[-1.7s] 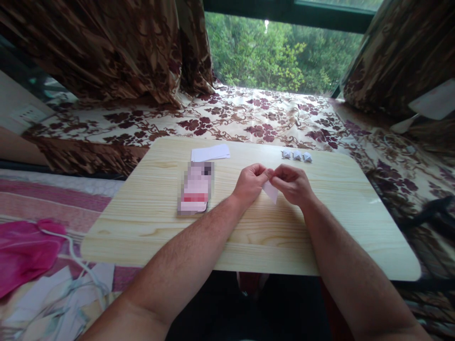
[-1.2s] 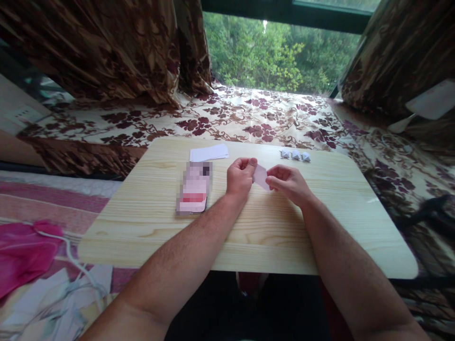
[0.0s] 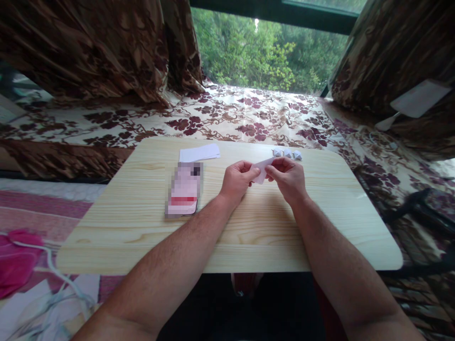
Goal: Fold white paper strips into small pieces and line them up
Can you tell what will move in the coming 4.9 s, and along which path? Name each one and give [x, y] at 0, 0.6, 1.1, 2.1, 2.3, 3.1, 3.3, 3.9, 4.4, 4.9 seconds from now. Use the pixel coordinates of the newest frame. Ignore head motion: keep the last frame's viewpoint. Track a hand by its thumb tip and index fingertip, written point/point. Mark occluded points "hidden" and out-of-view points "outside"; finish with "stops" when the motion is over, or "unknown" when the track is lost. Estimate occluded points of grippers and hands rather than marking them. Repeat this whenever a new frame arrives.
left hand: [261, 169]/[257, 172] [257, 169]/[259, 171] [260, 168]/[260, 170] [262, 172]/[256, 171] [262, 171]/[255, 170] [259, 163]/[255, 164] [260, 164]/[257, 159] [261, 166]/[254, 165] stops
right hand: [266, 167]/[269, 164] [266, 173]/[263, 170] [268, 177]/[264, 174] [266, 176]/[265, 173] [265, 172]/[264, 167] [259, 172]/[263, 173] stops

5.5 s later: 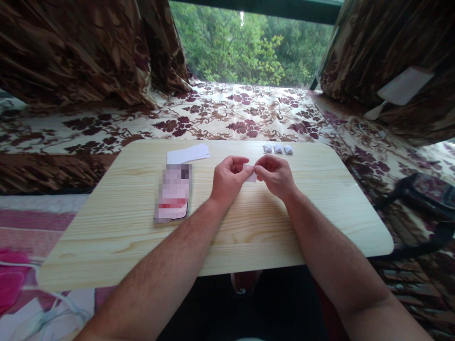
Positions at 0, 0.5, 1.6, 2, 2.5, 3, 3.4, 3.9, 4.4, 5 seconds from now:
left hand: [256, 168]/[250, 163] [252, 165]/[246, 166] [251, 166]/[245, 169] [251, 166]/[247, 169] [250, 166]/[246, 169] [250, 166]/[246, 170] [253, 170]/[248, 173] [254, 171]/[249, 175] stops
right hand: [253, 167]/[258, 171] [253, 165]/[257, 170] [255, 167]/[258, 171] [258, 168]/[261, 170] [257, 169]/[260, 171] [257, 169]/[260, 172] [259, 167]/[263, 169] [262, 165]/[264, 168] stops

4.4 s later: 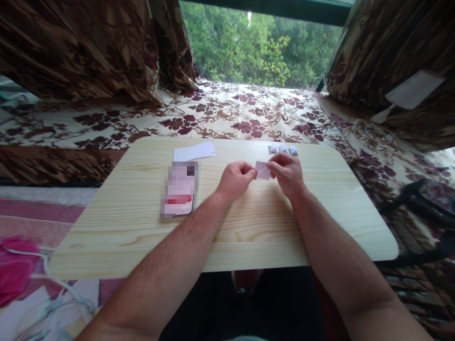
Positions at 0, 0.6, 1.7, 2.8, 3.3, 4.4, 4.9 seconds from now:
folded white paper strip: [263, 170] [262, 170] [257, 175] [253, 168] [255, 171] [256, 175] [251, 169]
left hand: [257, 171]/[255, 175] [254, 172]/[253, 177] [256, 171]/[255, 172] [262, 176]/[258, 181] [261, 180]/[261, 183] [262, 183]/[259, 186] [261, 175]/[257, 181]
right hand: [268, 165]/[270, 167] [267, 163]/[270, 166] [261, 171]/[261, 173] stops

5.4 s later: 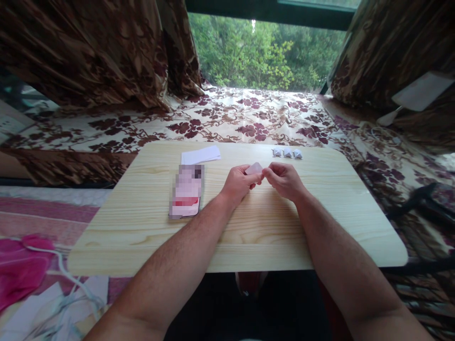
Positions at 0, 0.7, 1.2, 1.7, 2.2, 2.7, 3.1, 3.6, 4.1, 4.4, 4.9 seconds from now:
folded white paper strip: [255, 170] [257, 182] [256, 184] [254, 179] [255, 181] [256, 180] [256, 179] [255, 176] stops
left hand: [265, 174]/[261, 178] [263, 171]/[259, 176] [263, 174]/[258, 178] [259, 168]/[254, 173] [261, 170]/[255, 173] [258, 168]/[254, 175] [260, 168]/[255, 173] [254, 165]/[254, 168] [254, 161]/[254, 164] stops
right hand: [261, 170]/[269, 180] [258, 175]/[266, 181] [260, 179]/[265, 185] [259, 177]/[264, 180] [260, 179]/[265, 182] [261, 175]/[264, 177] [263, 174]/[265, 177] [264, 170]/[265, 174] [261, 179]/[260, 165] stops

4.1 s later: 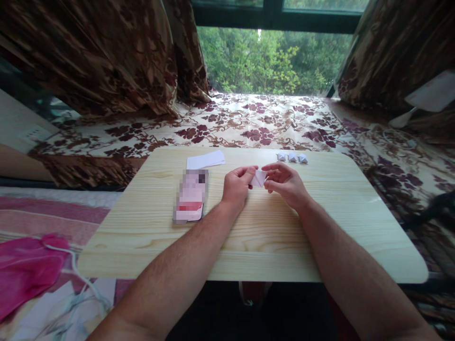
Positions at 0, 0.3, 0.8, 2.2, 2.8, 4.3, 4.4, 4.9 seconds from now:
left hand: [257, 166]/[258, 169] [256, 167]/[258, 168] [257, 168]/[259, 169] [261, 175]/[263, 172] [263, 178]/[266, 174] [266, 177]/[262, 176] [266, 177]/[263, 175] [263, 172]/[263, 172]
right hand: [264, 184]/[263, 170] [263, 183]/[263, 174] [263, 183]/[263, 174] [271, 170]/[267, 173] [271, 167]/[272, 177] [268, 175]/[267, 173] [270, 175]/[268, 172] [275, 175]/[272, 172]

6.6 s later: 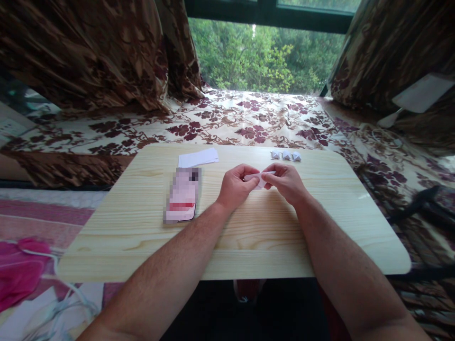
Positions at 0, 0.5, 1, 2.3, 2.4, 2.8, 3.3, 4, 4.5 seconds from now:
right hand: [262, 175]/[262, 176] [263, 176]/[264, 178] [263, 177]/[264, 180] [267, 175]/[269, 179] [268, 175]/[268, 178] [267, 174]/[271, 177] [270, 169]/[272, 173] [264, 175]/[265, 175] [264, 178]/[265, 180]

